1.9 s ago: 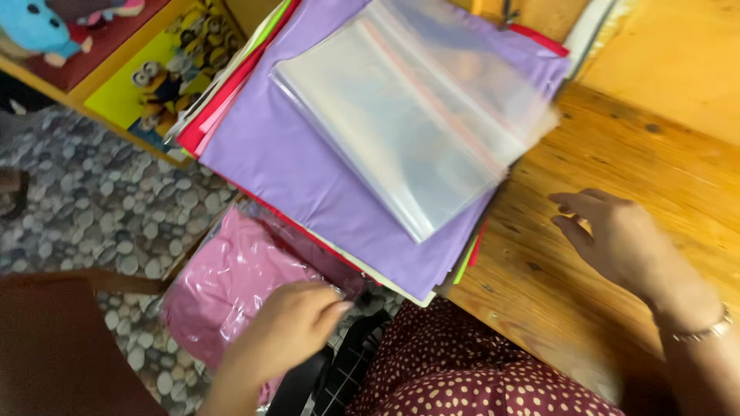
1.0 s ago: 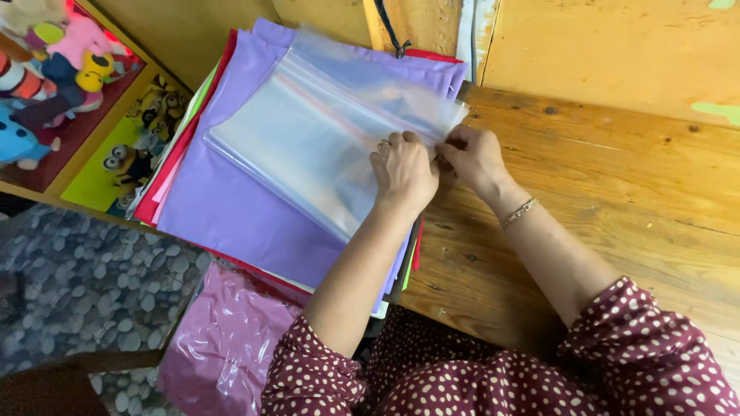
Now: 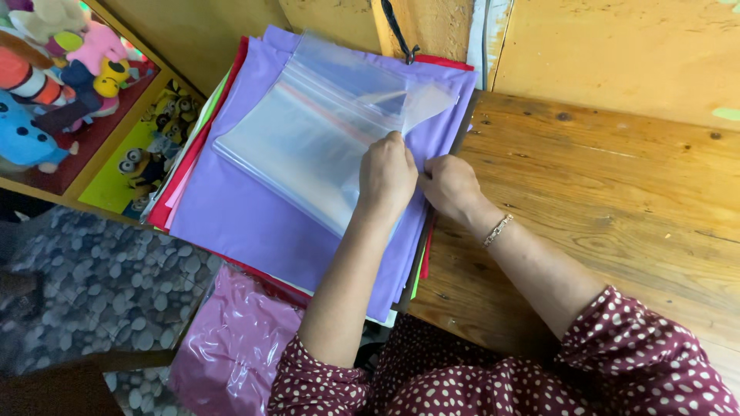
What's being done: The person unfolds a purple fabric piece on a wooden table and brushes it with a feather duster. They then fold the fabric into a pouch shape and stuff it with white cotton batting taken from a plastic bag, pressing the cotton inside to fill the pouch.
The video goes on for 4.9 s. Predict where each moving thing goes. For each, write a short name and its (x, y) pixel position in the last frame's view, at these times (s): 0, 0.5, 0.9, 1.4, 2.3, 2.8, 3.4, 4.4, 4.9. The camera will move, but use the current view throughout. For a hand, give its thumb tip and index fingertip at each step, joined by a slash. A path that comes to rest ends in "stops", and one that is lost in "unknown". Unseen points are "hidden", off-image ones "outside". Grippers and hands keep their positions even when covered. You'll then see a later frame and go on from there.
purple zippered fabric cover: (314, 176) (314, 175) (317, 173) (438, 197) (619, 250) (615, 254) (615, 246) stops
black feather duster: hidden hidden hidden hidden hidden outside (718, 236) (599, 248) (682, 229)
left hand: (400, 147)/(400, 149) (415, 152)/(402, 128) (414, 153)/(406, 129) (394, 150)/(394, 140) (446, 163)/(419, 119) (517, 219)/(515, 209) (596, 246)/(577, 198) (588, 255)/(567, 219) (605, 276)/(597, 227)
right hand: (417, 177)/(421, 179) (428, 163)/(426, 165) (433, 158)/(432, 152) (573, 154)/(580, 153) (638, 257)/(657, 215) outside (734, 261)/(729, 232) (614, 277)/(599, 238) (704, 262)/(695, 222)

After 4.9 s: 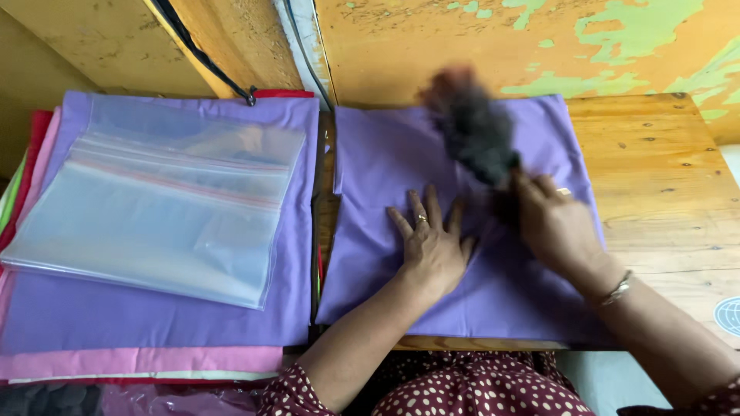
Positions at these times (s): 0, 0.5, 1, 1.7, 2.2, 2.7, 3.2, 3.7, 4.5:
black feather duster: (506, 185) (559, 201) (578, 204) (493, 222) (517, 224) (468, 218) (491, 224) (502, 204) (470, 259)
left hand: (473, 241)/(455, 201) (468, 205)/(431, 179) (444, 207)/(408, 174) (412, 175)/(374, 154) (437, 205)/(394, 171) (446, 239)/(411, 194) (440, 221)/(412, 185) (447, 237)/(401, 188) (428, 221)/(403, 189)
right hand: (530, 205)/(514, 176) (559, 201)/(555, 192) (593, 205)/(597, 176) (498, 236)/(494, 224) (528, 237)/(527, 226) (468, 218)/(460, 205) (505, 241)/(502, 220) (510, 215)/(499, 199) (478, 271)/(466, 245)

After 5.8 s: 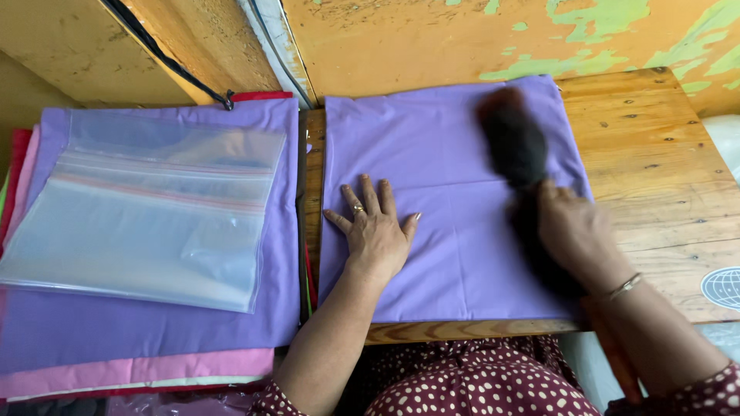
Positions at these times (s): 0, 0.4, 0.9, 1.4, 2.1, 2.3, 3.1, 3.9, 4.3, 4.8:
purple zippered fabric cover: (454, 202) (454, 202) (459, 213) (456, 207) (448, 189) (447, 188) (453, 198) (451, 152) (446, 172) (435, 175)
black feather duster: (538, 208) (634, 182) stops
left hand: (417, 214)/(383, 181) (403, 204)/(376, 191) (433, 201)/(399, 165) (437, 209)/(407, 178) (405, 193)/(403, 153) (441, 217)/(419, 173) (433, 200)/(401, 191) (401, 151)/(365, 92) (454, 206)/(439, 164) (528, 253)/(517, 231)
right hand: (554, 203)/(549, 188) (607, 170)/(646, 149) (474, 249)/(516, 206) (535, 158)/(535, 142) (531, 170)/(535, 168) (508, 175)/(503, 150) (506, 138)/(503, 101) (523, 110)/(567, 55) (511, 209)/(502, 171) (544, 230)/(544, 201)

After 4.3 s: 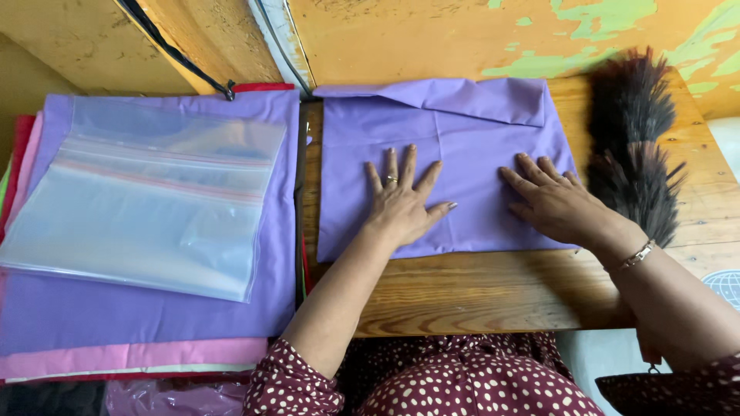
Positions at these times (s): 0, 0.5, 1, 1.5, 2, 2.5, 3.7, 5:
purple zippered fabric cover: (445, 168) (432, 171) (430, 168) (430, 167) (429, 167) (442, 159) (441, 164) (471, 216)
left hand: (453, 202)/(439, 160) (526, 251)/(516, 229) (524, 215)/(522, 218) (549, 212)/(539, 189) (528, 206)/(523, 205) (426, 214)/(424, 224) (427, 220)/(422, 226) (426, 217)/(429, 189)
right hand: (511, 206)/(503, 168) (543, 229)/(544, 200) (553, 234)/(547, 223) (541, 206)/(544, 208) (536, 208)/(530, 205) (592, 187)/(588, 185) (500, 219)/(503, 215) (552, 186)/(524, 178)

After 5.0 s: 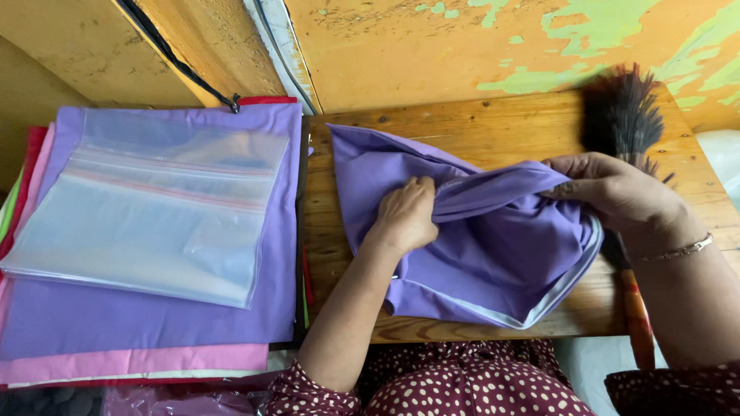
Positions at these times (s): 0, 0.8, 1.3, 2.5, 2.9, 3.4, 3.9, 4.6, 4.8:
purple zippered fabric cover: (468, 225) (493, 214) (480, 195) (479, 216) (483, 208) (494, 191) (494, 198) (465, 199) (467, 199)
left hand: (425, 226)/(428, 199) (434, 220)/(441, 209) (417, 161)/(427, 157) (450, 219)/(446, 172) (430, 208)/(407, 193) (417, 183)/(423, 175) (506, 225)/(461, 143) (365, 151)/(364, 148) (430, 162)/(388, 156)
right hand: (546, 195)/(519, 187) (572, 159)/(558, 143) (552, 160)/(573, 136) (504, 179)/(478, 161) (501, 161)/(484, 156) (529, 125)/(524, 133) (506, 158)/(494, 151) (482, 295)/(485, 280) (509, 199)/(556, 130)

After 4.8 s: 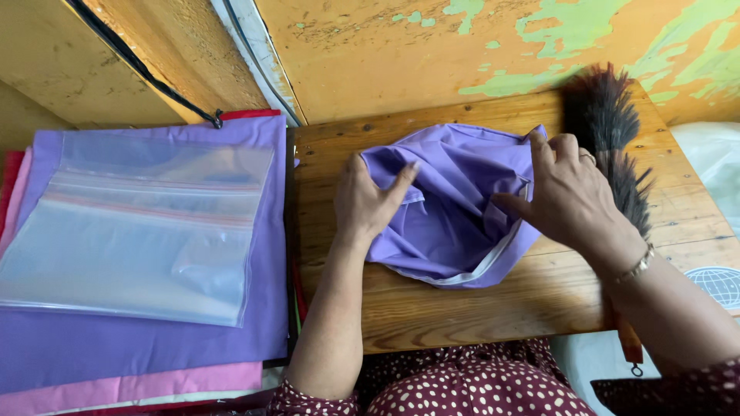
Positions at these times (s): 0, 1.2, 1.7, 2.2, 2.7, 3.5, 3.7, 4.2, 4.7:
purple zippered fabric cover: (453, 202) (438, 183) (446, 168) (458, 175) (455, 188) (448, 181) (446, 190) (446, 185) (454, 177)
left hand: (414, 167)/(373, 163) (396, 197)/(367, 133) (422, 214)/(420, 200) (444, 250)/(443, 220) (416, 206)/(417, 197) (421, 199)/(411, 142) (409, 189)/(395, 176) (418, 177)/(411, 136) (412, 205)/(391, 155)
right hand: (495, 200)/(536, 130) (511, 156)/(501, 161) (548, 99)/(529, 105) (554, 129)/(551, 135) (503, 162)/(499, 162) (455, 220)/(460, 213) (453, 252)/(462, 232) (451, 185)/(473, 141) (467, 195)/(480, 160)

